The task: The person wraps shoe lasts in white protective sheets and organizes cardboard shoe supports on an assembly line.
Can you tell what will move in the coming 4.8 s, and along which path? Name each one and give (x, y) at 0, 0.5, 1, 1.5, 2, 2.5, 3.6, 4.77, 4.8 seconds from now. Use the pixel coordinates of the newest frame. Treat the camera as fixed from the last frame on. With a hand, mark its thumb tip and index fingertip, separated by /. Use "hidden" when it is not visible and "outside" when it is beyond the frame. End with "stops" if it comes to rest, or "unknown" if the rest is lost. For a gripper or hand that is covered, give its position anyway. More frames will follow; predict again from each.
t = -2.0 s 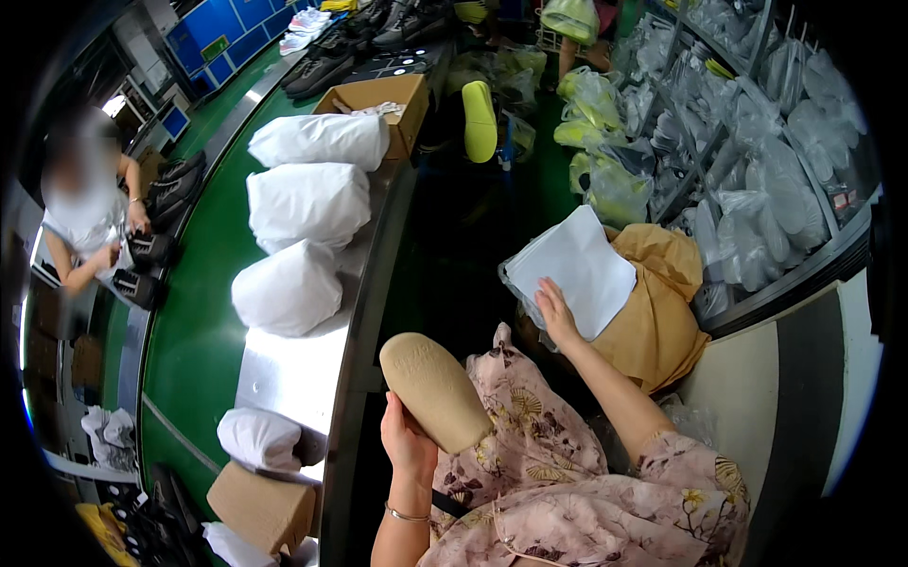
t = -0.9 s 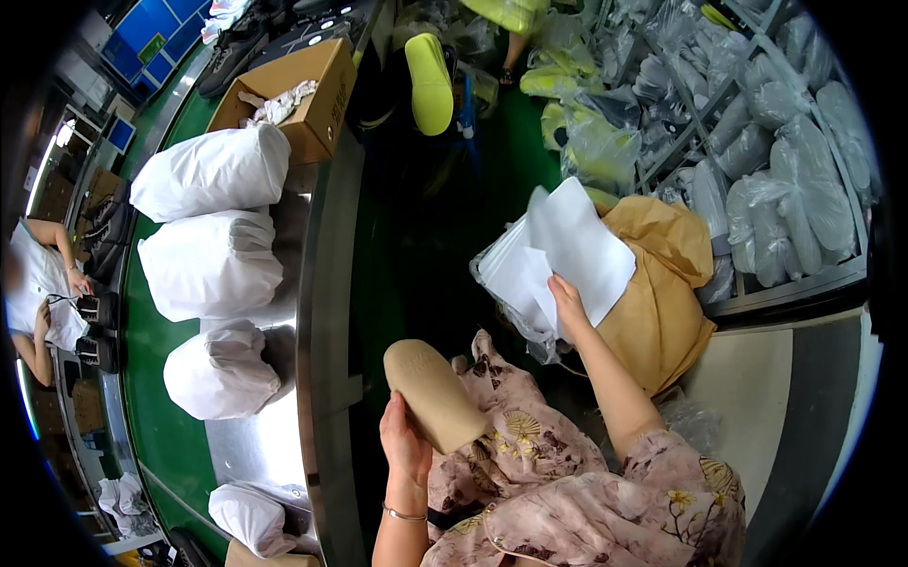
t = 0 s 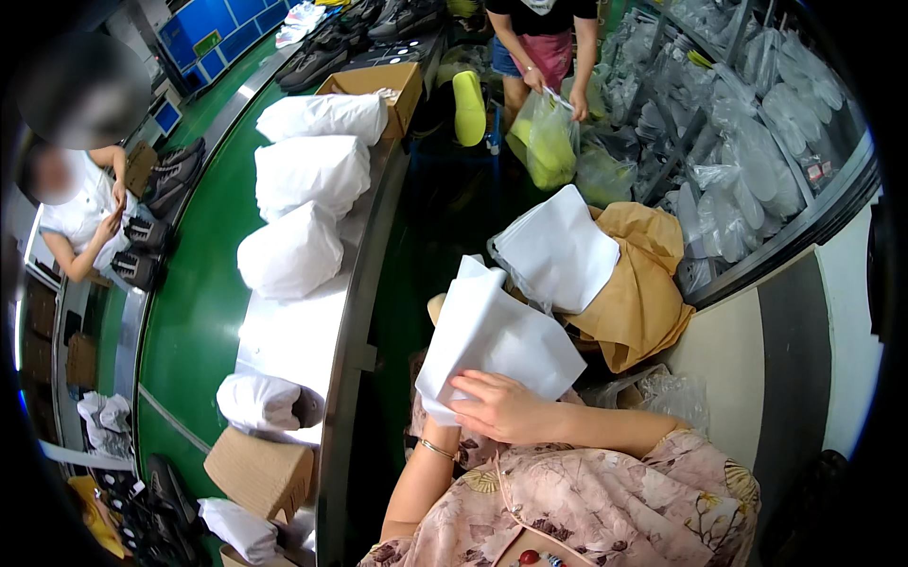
tan cardboard shoe support: (437, 308) (457, 337) hidden hidden hidden hidden hidden hidden hidden
white wrapping sheet: (494, 340) (494, 372) (493, 388) (500, 386) (507, 389) (512, 391) (444, 295) (376, 355) (368, 361)
left hand: (457, 354)/(468, 341) (466, 367)/(474, 354) (472, 370)/(487, 362) (480, 378)/(486, 365) (462, 353)/(473, 353) (450, 353)/(461, 348) (421, 321)/(427, 301) (337, 368)/(376, 327) (323, 371)/(361, 330)
right hand: (461, 420)/(455, 404) (494, 384)/(497, 350) (521, 381)/(510, 371) (504, 390)/(508, 351) (517, 409)/(515, 373) (546, 413)/(553, 367) (434, 337)/(463, 247) (415, 320)/(393, 287) (412, 344)/(388, 296)

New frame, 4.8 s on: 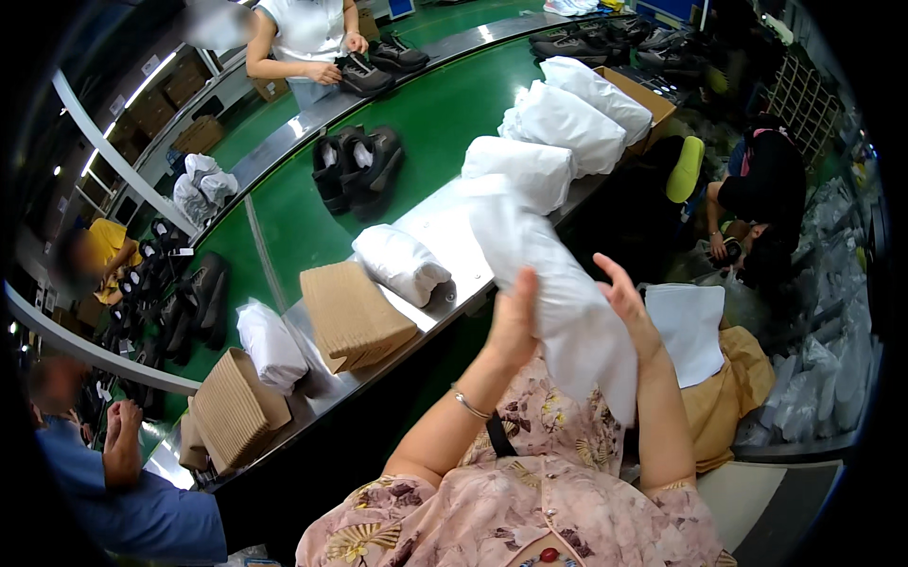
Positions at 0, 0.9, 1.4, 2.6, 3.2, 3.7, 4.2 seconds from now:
white wrapping sheet: (556, 291) (485, 263) (473, 251) (488, 267) (489, 264) (505, 276) (402, 216)
left hand: (525, 270)/(557, 267) (437, 261)/(513, 246) (442, 270)/(507, 242) (512, 317)/(521, 270) (488, 300)/(526, 267) (495, 293)/(498, 270) (357, 173)/(374, 189)
right hand: (606, 300)/(592, 259) (516, 310)/(520, 301) (521, 297)/(550, 277) (558, 287)/(540, 281) (557, 284)/(538, 273) (518, 317)/(562, 269) (419, 256)/(458, 210)

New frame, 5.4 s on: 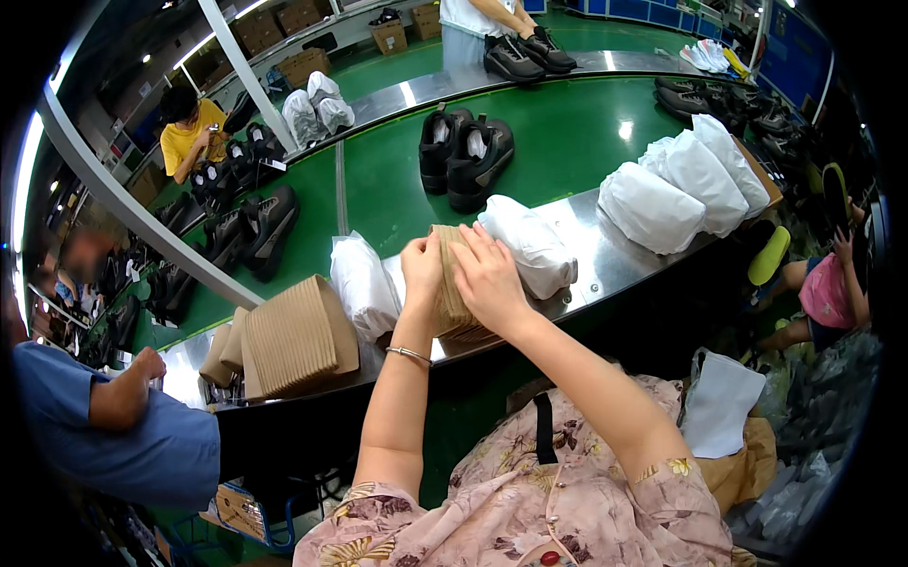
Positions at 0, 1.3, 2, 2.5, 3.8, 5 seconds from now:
tan cardboard shoe support: (451, 276) (372, 258) (675, 355) (663, 356) (703, 350) (681, 311)
white wrapping sheet: (719, 404) (719, 404) (719, 404) (720, 409) (718, 390) (665, 396)
left hand: (430, 230)/(433, 236) (342, 298)/(352, 290) (660, 335)/(669, 338) (650, 332)/(658, 338) (692, 360)/(690, 374) (660, 360)/(671, 354)
right hand: (458, 270)/(456, 244) (457, 260)/(456, 235) (652, 417)/(687, 378) (700, 382)/(711, 385) (696, 407)/(695, 398) (672, 375)/(703, 350)

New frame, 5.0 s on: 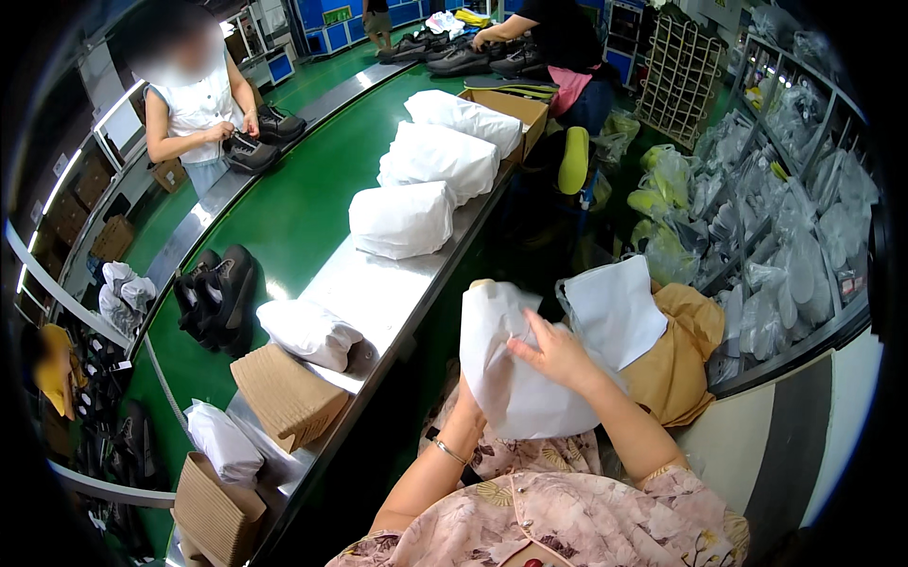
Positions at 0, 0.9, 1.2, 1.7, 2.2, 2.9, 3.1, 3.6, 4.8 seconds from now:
tan cardboard shoe support: (481, 286) (517, 294) (513, 300) hidden hidden hidden hidden hidden hidden
white wrapping sheet: (522, 366) (542, 354) (537, 373) (548, 405) (540, 407) (518, 325) (515, 323) (510, 350) (522, 346)
left hand: (491, 342)/(503, 326) (459, 333)/(493, 329) (491, 314)/(491, 315) (502, 334)/(502, 336) (493, 336)/(481, 331) (511, 329)/(492, 314) (503, 324)/(485, 306) (464, 340)/(503, 316) (480, 340)/(519, 310)
right hand: (513, 346)/(533, 299) (553, 371)/(567, 302) (547, 384)/(561, 316) (550, 410)/(566, 344) (554, 420)/(573, 375) (520, 381)/(561, 326) (531, 325)/(552, 283) (545, 311)/(525, 322) (544, 298)/(518, 297)

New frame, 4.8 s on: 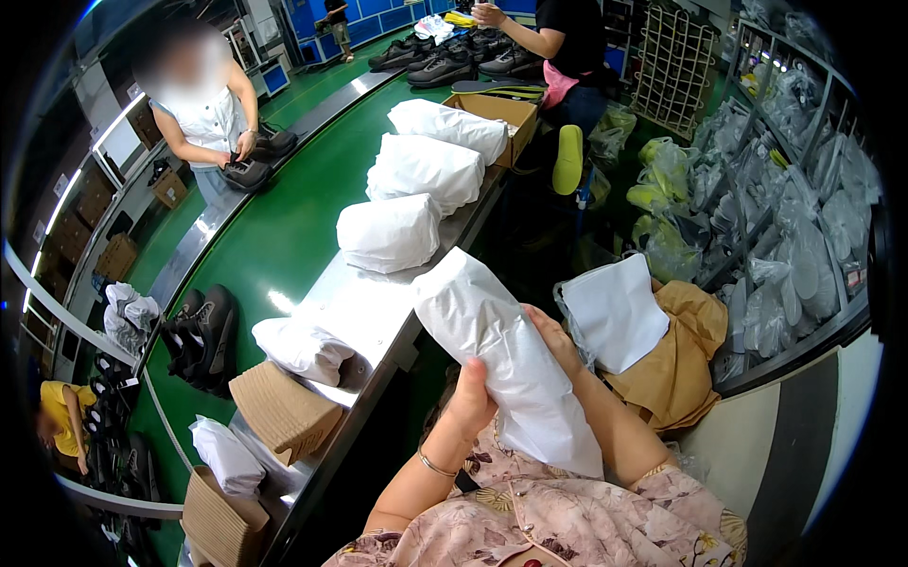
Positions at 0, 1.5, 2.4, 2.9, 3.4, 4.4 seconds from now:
white wrapping sheet: (508, 361) (455, 307) (367, 334) (315, 319) (319, 334) (297, 341)
left hand: (460, 360)/(506, 324) (421, 311)/(466, 287) (375, 357)/(395, 319) (265, 296)/(264, 289) (287, 302)/(279, 310) (246, 405)/(257, 396)
right hand: (530, 311)/(504, 311) (512, 331)/(525, 321) (440, 367)/(456, 303) (348, 360)/(368, 301) (323, 368)/(347, 323) (263, 425)/(249, 399)

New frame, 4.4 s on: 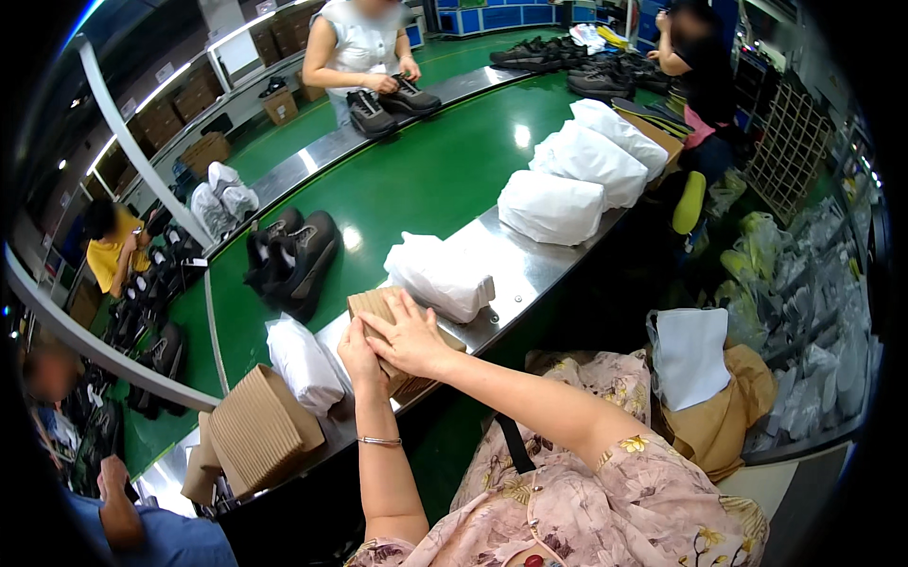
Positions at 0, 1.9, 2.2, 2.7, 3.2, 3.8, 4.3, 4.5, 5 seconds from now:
tan cardboard shoe support: (386, 315) (603, 338) (603, 334) (624, 334) (639, 345) (605, 364) (599, 359) (602, 358) (615, 367)
white wrapping sheet: (690, 357) (690, 357) (692, 359) (705, 354) (703, 350) (643, 401) (635, 410) (629, 410) (639, 410)
left hand: (355, 318)/(370, 314) (580, 320)/(591, 322) (582, 316)/(592, 320) (605, 317)/(613, 322) (635, 344)/(639, 337) (633, 402)/(611, 376) (601, 369)/(604, 374) (604, 364)/(607, 370) (613, 367)/(618, 368)
right hand: (370, 343)/(363, 313) (665, 338)/(678, 337) (661, 348)/(671, 343) (700, 357)/(692, 355) (680, 380)/(674, 366) (609, 435)/(610, 441) (627, 410)/(618, 396) (608, 403)/(614, 377) (635, 386)/(638, 375)

